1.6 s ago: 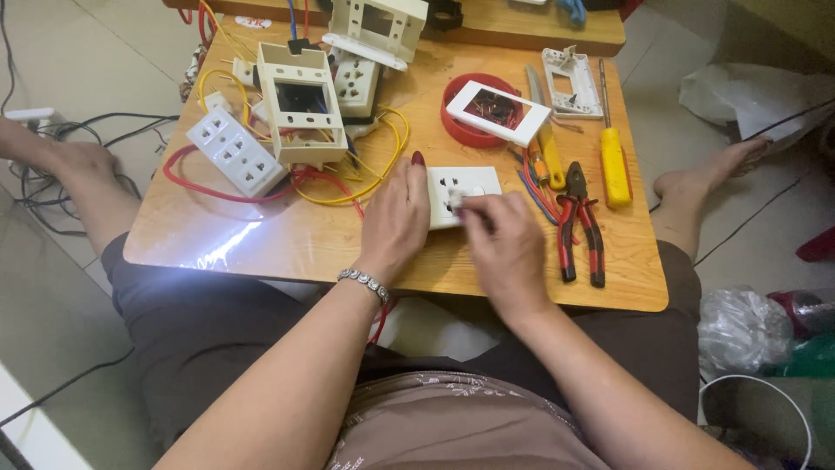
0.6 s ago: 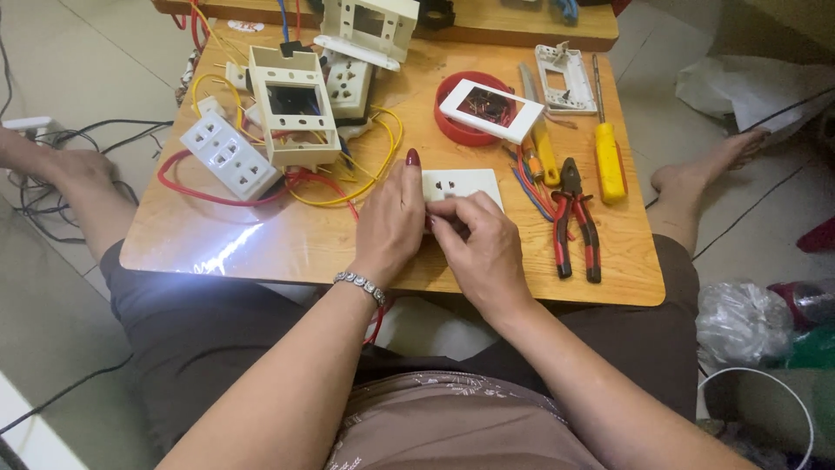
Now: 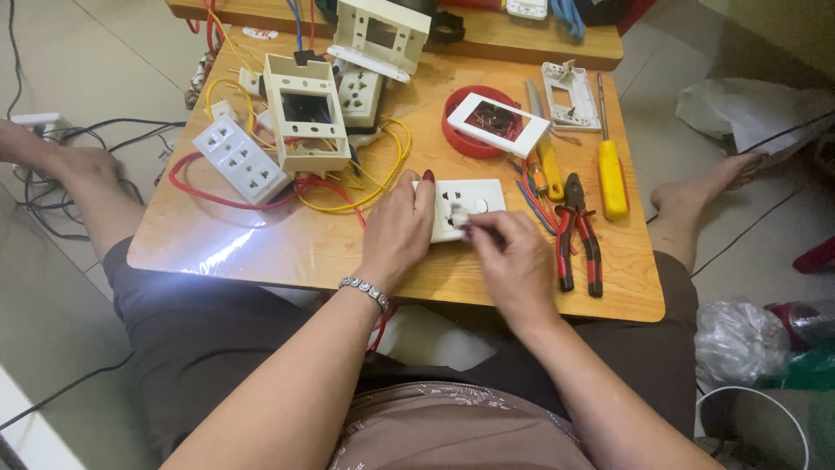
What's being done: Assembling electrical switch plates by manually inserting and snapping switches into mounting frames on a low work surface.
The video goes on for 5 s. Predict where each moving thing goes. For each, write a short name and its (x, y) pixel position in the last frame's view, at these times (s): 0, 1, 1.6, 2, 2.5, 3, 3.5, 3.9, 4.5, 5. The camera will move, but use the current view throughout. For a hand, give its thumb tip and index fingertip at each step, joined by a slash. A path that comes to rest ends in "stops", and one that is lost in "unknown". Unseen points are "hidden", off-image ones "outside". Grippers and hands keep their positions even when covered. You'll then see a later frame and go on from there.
small white tissue wad: (461, 218) (496, 197) (438, 237) (447, 232) (498, 218) (502, 220) (459, 205) (456, 206) (458, 207) (473, 184)
right hand: (474, 235)/(468, 225) (500, 204)/(500, 198) (446, 247)/(440, 235) (448, 242)/(451, 236) (498, 232)/(502, 223) (510, 220)/(508, 214) (465, 206)/(466, 202) (460, 221)/(461, 217) (468, 213)/(470, 211) (473, 191)/(480, 189)

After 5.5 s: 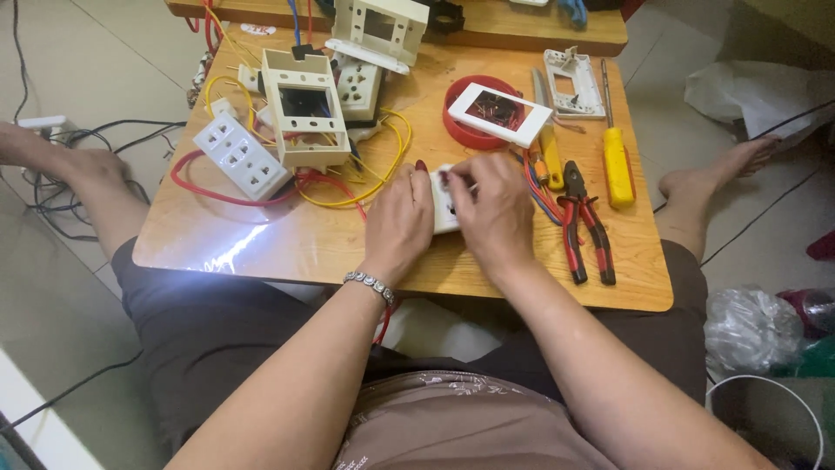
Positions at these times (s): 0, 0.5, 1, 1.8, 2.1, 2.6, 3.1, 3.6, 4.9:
white socket plate with round switch: (450, 200) (466, 197) (467, 198) (469, 195) (451, 202) (463, 199) (463, 190) stops
small white tissue wad: (444, 171) (494, 200) (500, 182) (458, 171) (442, 167) (491, 146) (421, 189) hidden hidden
left hand: (424, 160)/(425, 188) (419, 168)/(422, 187) (423, 164)/(425, 191) (421, 172)/(423, 192) (422, 162)/(423, 189) (468, 217)/(443, 177) (444, 210)/(431, 191) (455, 214)/(445, 179) (451, 216)/(443, 179)
right hand: (451, 179)/(456, 175) (498, 205)/(503, 205) (504, 189)/(510, 189) (448, 222)/(451, 215) (447, 176)/(453, 172) (501, 152)/(494, 145) (429, 182)/(433, 180) (502, 151)/(505, 150) (492, 155)/(492, 161)

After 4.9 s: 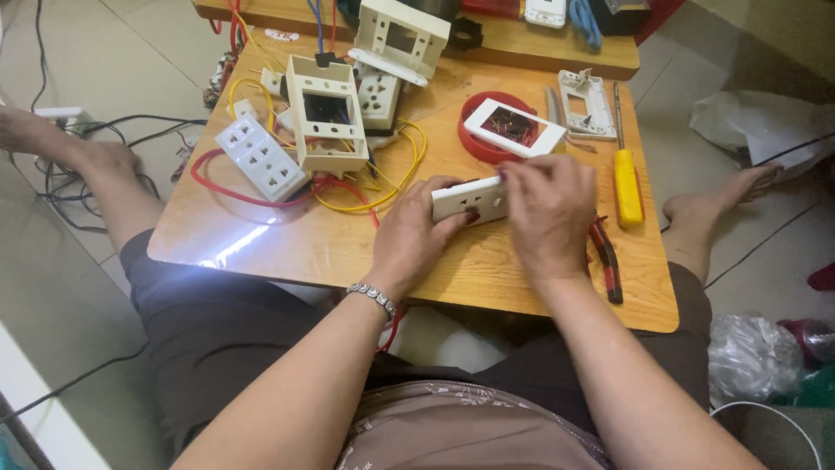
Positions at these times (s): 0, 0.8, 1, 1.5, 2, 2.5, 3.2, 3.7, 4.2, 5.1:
small white tissue wad: hidden (520, 179) (542, 173) (525, 187) (507, 197) (512, 214) (505, 191) (503, 202) (495, 192) (496, 192)
left hand: (466, 223)/(460, 188) (473, 221)/(461, 187) (474, 221)/(462, 187) (473, 220)/(460, 187) (471, 209)/(440, 189) stops
right hand: (509, 166)/(509, 172) (526, 160)/(523, 159) (556, 158)/(562, 137) (532, 183)/(533, 166) (512, 204)/(508, 194) (519, 217)/(518, 209) (511, 198)/(510, 192) (508, 207)/(510, 201) (506, 204)/(507, 195) (502, 195)/(503, 186)

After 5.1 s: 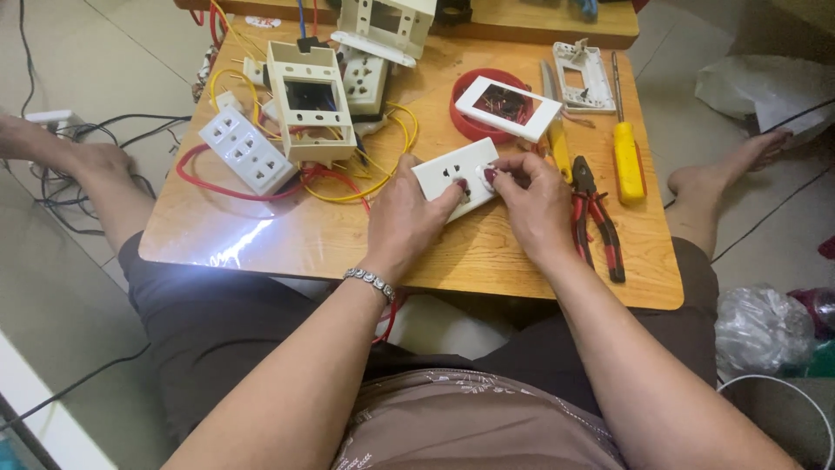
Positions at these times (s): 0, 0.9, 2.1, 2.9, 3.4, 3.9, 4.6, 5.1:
white socket plate with round switch: (459, 179) (460, 181) (462, 178) (458, 179) (458, 181) (458, 181) (477, 189) (488, 192)
small white tissue wad: (488, 176) (488, 175) (500, 173) (478, 188) (495, 163) (488, 195) (516, 168) (520, 134)
left hand: (461, 190)/(425, 179) (462, 193)/(426, 180) (465, 189)/(427, 179) (460, 190)/(424, 179) (460, 192)/(424, 180) (459, 192)/(424, 180) (460, 194)/(445, 187) (484, 210)/(484, 169)
right hand: (495, 179)/(495, 170) (498, 177)/(497, 167) (504, 170)/(511, 163) (478, 194)/(484, 188) (497, 167)/(500, 159) (494, 195)/(497, 191) (522, 169)/(519, 157) (527, 148)/(521, 133)

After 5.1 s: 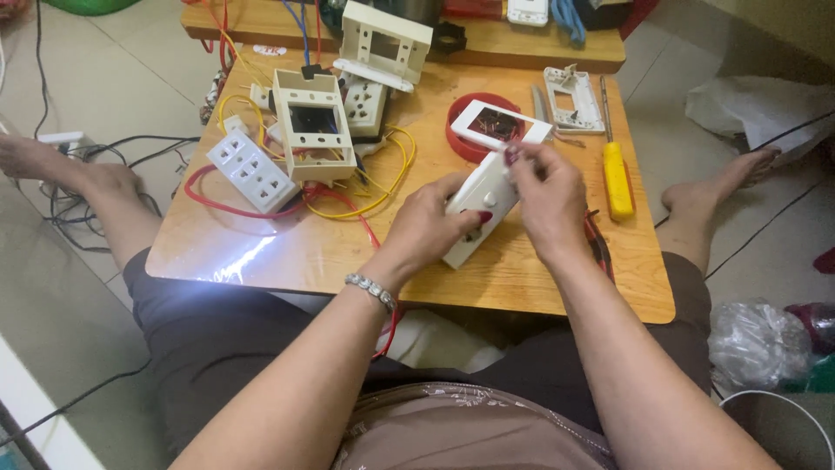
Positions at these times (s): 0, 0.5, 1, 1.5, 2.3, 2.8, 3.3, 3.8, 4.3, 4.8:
white socket plate with round switch: (480, 206) (472, 186) (461, 194) (466, 194) (465, 195) (463, 196) (459, 198) (463, 197) (461, 196) (470, 182)
small white tissue wad: (509, 151) (496, 146) (466, 151) (486, 146) (480, 156) (484, 149) (459, 161) (475, 151) (477, 151) (491, 133)
left hand: (476, 223)/(476, 185) (475, 210)/(466, 169) (474, 216)/(457, 191) (469, 219)/(460, 188) (472, 216)/(459, 191) (470, 217)/(459, 190) (467, 219)/(461, 193) (468, 221)/(457, 193) (467, 218)/(457, 196) (483, 203)/(465, 163)
right hand: (515, 165)/(510, 150) (506, 141)/(505, 131) (491, 152)/(485, 144) (504, 154)/(498, 145) (499, 153)/(492, 149) (498, 163)/(492, 142) (476, 172)/(466, 163) (489, 163)/(481, 156) (491, 165)/(484, 158) (501, 145)/(501, 126)

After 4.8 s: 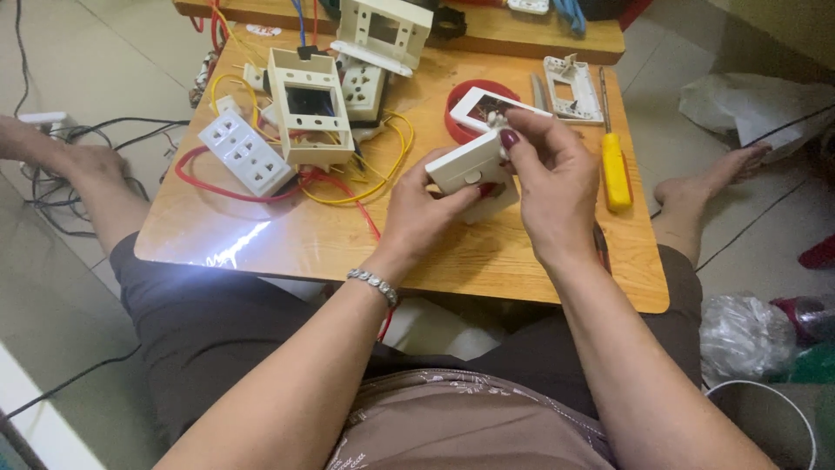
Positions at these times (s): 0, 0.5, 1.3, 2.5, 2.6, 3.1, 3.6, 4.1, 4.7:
white socket plate with round switch: (472, 174) (450, 184) (466, 191) (467, 189) (447, 192) (460, 180) (456, 181) (454, 182) (444, 185)
small white tissue wad: (497, 123) (462, 159) (510, 160) (425, 175) hidden hidden hidden hidden hidden
left hand: (485, 195)/(468, 154) (461, 203)/(442, 174) (456, 213)/(441, 183) (452, 210)/(439, 187) (455, 214)/(444, 184) (450, 195)/(432, 191) (453, 198)/(430, 196) (449, 195)/(426, 196) (458, 200)/(428, 194)
right hand: (507, 135)/(507, 116) (472, 172)/(465, 159) (517, 171)/(515, 164) (435, 188)/(427, 180) (459, 182)/(457, 179) (433, 188)/(431, 182) (439, 193)/(434, 191) (441, 194)/(438, 193) (444, 179)/(438, 179)

